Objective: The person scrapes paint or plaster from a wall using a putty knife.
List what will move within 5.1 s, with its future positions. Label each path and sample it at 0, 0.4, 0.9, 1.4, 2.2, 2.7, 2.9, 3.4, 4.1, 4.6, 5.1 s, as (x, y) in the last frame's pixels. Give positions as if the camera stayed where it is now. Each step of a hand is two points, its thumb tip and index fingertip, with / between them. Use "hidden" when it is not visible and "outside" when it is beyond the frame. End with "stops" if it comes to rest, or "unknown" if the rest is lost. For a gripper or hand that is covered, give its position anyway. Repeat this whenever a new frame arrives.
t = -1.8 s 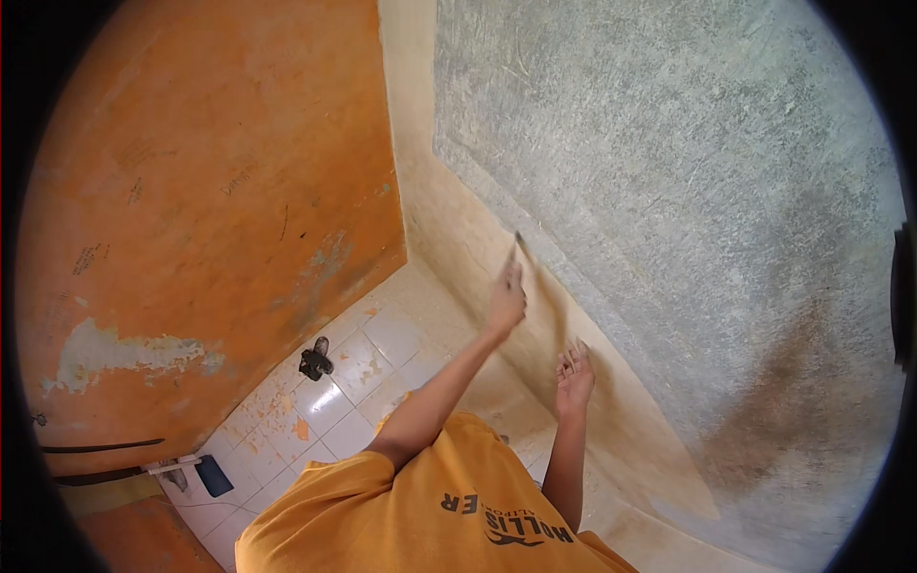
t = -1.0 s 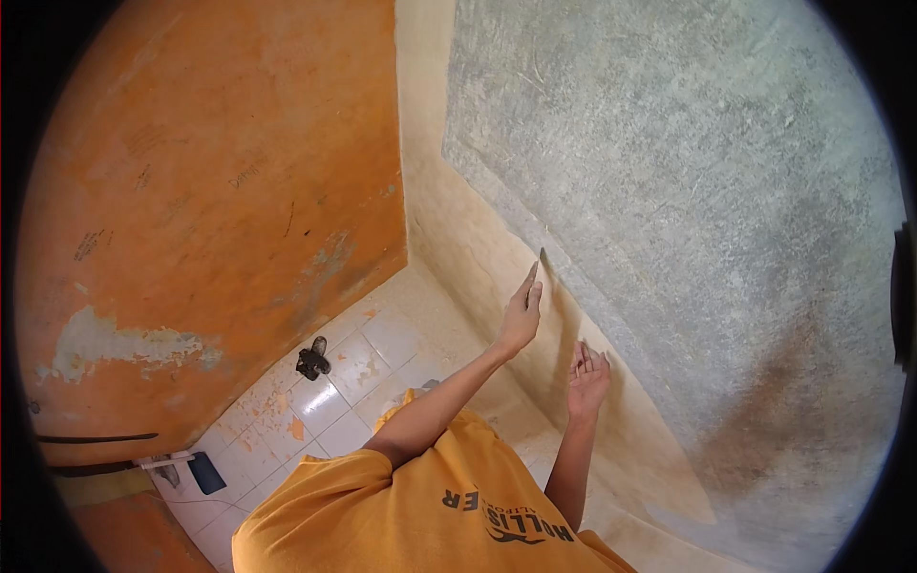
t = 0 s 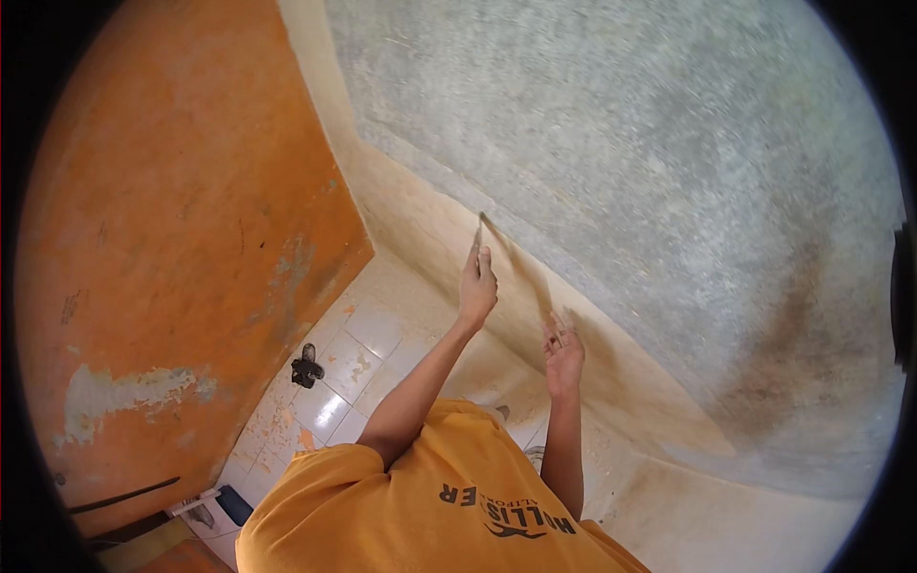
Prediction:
putty knife with green handle: (479, 239) (509, 328) (537, 357) (588, 348) (555, 299) (529, 283) (544, 290) (531, 286) (532, 289) (513, 273) (514, 277)
left hand: (489, 250)/(484, 241) (512, 320)/(505, 302) (509, 370)/(499, 357) (459, 319)/(466, 318) (394, 277)/(406, 282) (441, 276)/(454, 279) (428, 286)/(440, 289) (423, 291)/(435, 293) (420, 303)/(433, 305) (408, 295)/(420, 296) (411, 293)/(423, 293)
right hand: (571, 326)/(564, 313) (552, 349)/(537, 341) (532, 371)/(526, 368) (582, 346)/(583, 328) (551, 314)/(557, 296) (536, 302)/(540, 279) (540, 304)/(543, 279) (534, 304)/(536, 282) (532, 304)/(536, 282) (513, 285)/(517, 267) (508, 280)/(512, 263)

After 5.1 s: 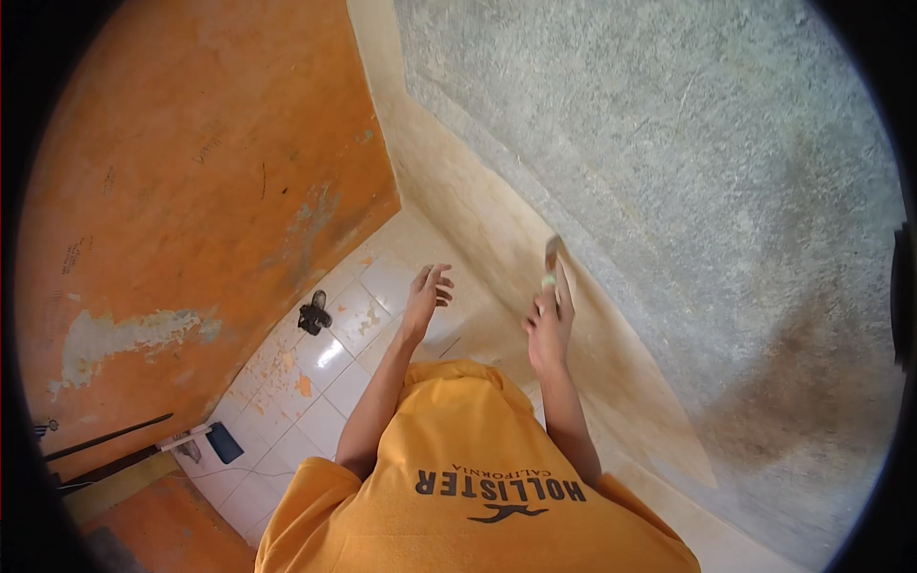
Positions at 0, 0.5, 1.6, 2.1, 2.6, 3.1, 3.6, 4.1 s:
putty knife with green handle: (550, 274) (526, 244) (493, 207) (494, 203) (502, 211) (505, 212) (512, 219) (502, 212)
left hand: (437, 268)/(449, 269) (424, 255)/(437, 257) (402, 217)/(415, 224) (401, 212)/(413, 219) (408, 218)/(421, 225) (412, 229)/(424, 236) (409, 232)/(422, 240) (398, 234)/(411, 241)
right hand: (544, 276)/(550, 257) (522, 253)/(531, 233) (487, 220)/(500, 204) (486, 214)/(500, 199) (493, 227)/(505, 203) (499, 228)/(510, 205) (504, 232)/(514, 209) (494, 226)/(504, 203)

